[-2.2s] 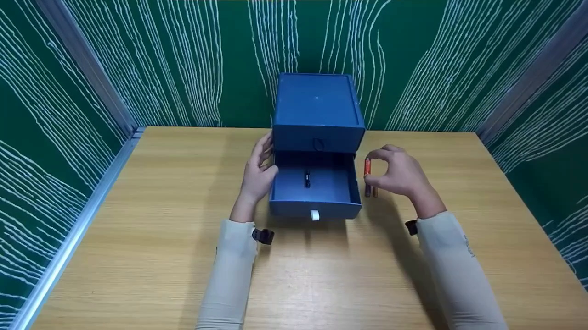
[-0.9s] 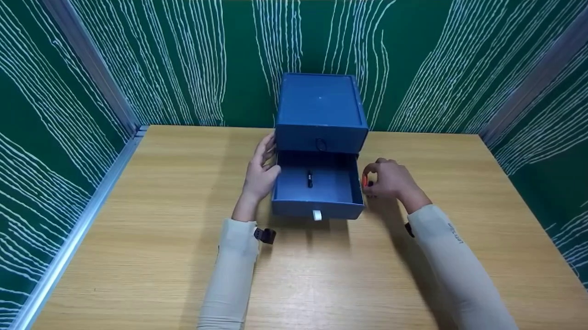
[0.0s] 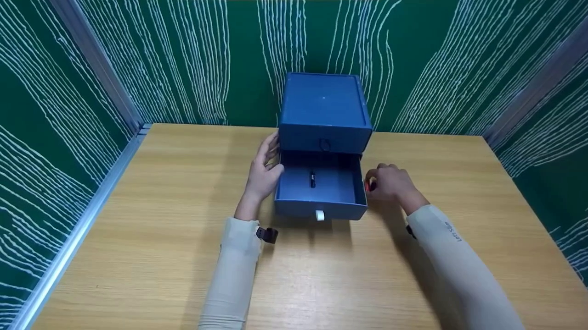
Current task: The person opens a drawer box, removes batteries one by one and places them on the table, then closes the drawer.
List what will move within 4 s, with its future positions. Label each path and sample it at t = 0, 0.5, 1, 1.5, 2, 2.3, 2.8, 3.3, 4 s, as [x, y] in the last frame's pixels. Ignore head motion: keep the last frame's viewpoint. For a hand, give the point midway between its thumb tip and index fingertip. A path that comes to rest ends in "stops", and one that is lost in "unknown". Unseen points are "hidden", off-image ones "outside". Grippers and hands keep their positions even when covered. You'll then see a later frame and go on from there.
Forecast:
left hand: [292, 145] [292, 144] [286, 138] [295, 115] [302, 107] stops
right hand: [378, 186] [377, 189] [380, 189] [383, 172] [371, 163] [352, 170] [331, 175] [326, 175] [327, 178]

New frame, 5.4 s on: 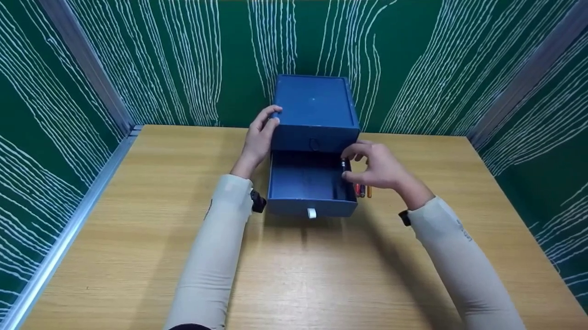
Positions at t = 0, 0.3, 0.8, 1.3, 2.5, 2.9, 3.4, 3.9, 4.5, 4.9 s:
black battery with a light label: [344, 165] [356, 166] [369, 169] [374, 176] [378, 187] [378, 191] stops
right hand: [354, 165] [367, 166] [379, 169] [384, 175] [388, 188] [389, 192] [388, 195] [389, 195] [393, 184] [391, 179]

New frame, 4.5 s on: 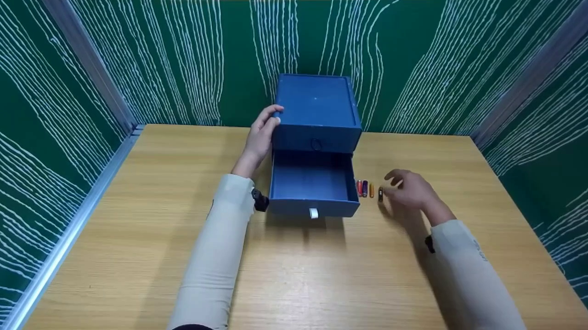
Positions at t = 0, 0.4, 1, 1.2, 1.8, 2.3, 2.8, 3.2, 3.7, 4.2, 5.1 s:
blue drawer with a white pull tab: [313, 196] [313, 196] [313, 196] [313, 196] [313, 196] [313, 196] [313, 196] [313, 196] [314, 196] [313, 194] [312, 184]
right hand: [396, 184] [394, 179] [383, 178] [378, 182] [359, 204] [340, 225] [333, 226] [329, 223] [325, 219] [327, 214] [325, 202]

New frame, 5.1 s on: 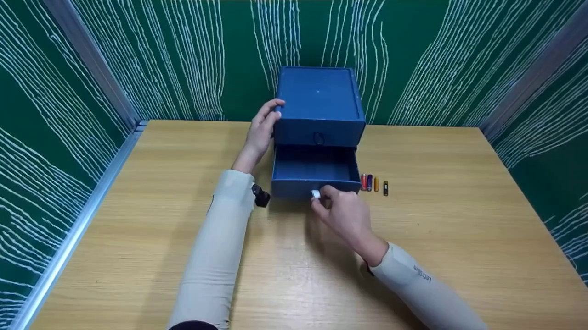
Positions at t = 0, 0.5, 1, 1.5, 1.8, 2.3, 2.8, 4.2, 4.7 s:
blue drawer with a white pull tab: [315, 179] [314, 172] [315, 164] [315, 157] stops
right hand: [329, 198] [328, 190] [327, 178] [326, 169] [326, 166] [326, 162] [325, 169] [321, 183] [323, 184]

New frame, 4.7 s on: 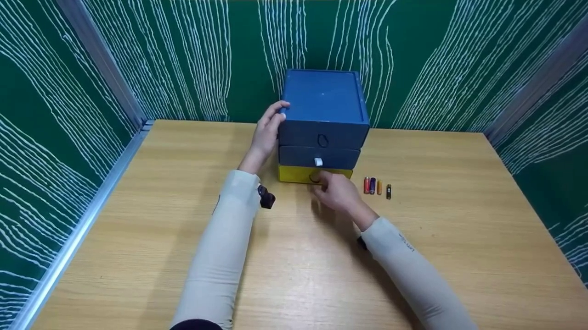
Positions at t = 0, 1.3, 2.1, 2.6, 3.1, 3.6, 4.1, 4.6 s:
yellow drawer with a black loop: [311, 174] [312, 174] [311, 174] [311, 177] [313, 181] [315, 185] [315, 190] [314, 196]
right hand: [326, 186] [326, 186] [325, 186] [327, 187] [328, 193] [327, 200] [328, 208] [329, 216]

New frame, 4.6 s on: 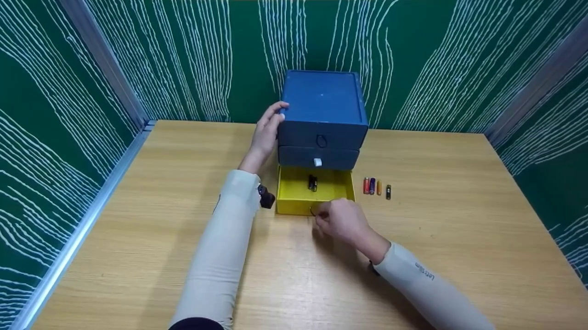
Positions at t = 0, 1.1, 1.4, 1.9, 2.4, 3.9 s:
right hand: [327, 216] [324, 227] [328, 213] [328, 194] [325, 190] [327, 196]

